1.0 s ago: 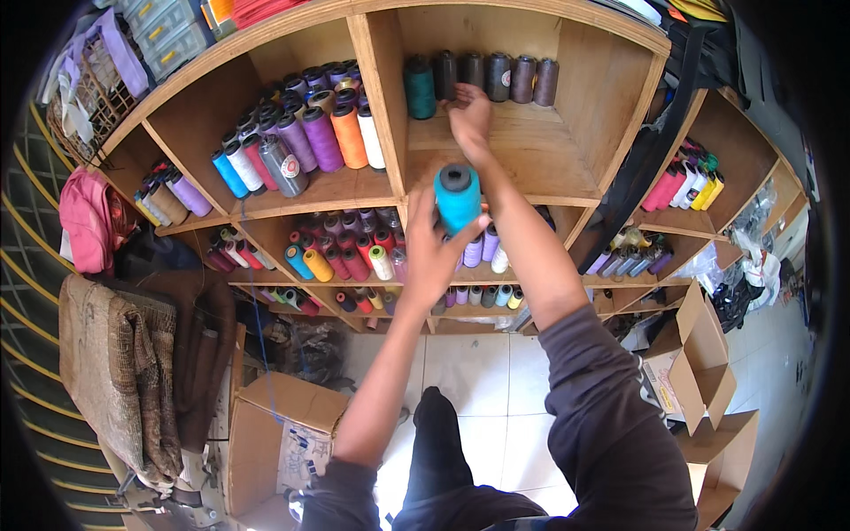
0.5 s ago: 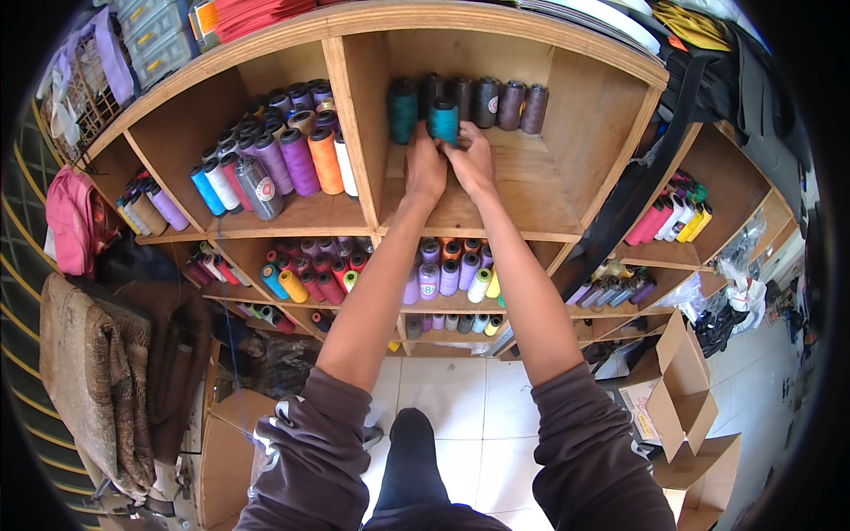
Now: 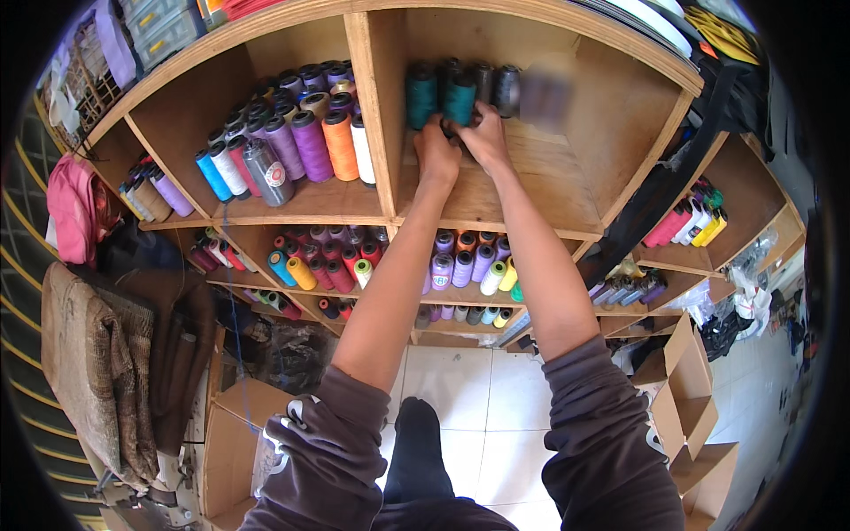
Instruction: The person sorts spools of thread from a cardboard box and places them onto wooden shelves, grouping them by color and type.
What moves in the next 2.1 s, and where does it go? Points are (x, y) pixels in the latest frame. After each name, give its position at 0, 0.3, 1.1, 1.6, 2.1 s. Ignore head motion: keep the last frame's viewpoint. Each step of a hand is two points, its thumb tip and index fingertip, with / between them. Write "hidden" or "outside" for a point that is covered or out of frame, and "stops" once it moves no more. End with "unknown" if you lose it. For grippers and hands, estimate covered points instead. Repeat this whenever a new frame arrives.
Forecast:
teal thread spool: (460, 101) (460, 103) (447, 99) (486, 93) (486, 93)
left hand: (449, 139)/(442, 117) (449, 142)/(447, 119) (446, 146)/(438, 130) (510, 275)/(518, 268) (601, 522)/(602, 503)
right hand: (447, 125)/(463, 103) (445, 124)/(460, 101) (447, 130)/(469, 105) (515, 285)/(521, 268) unknown

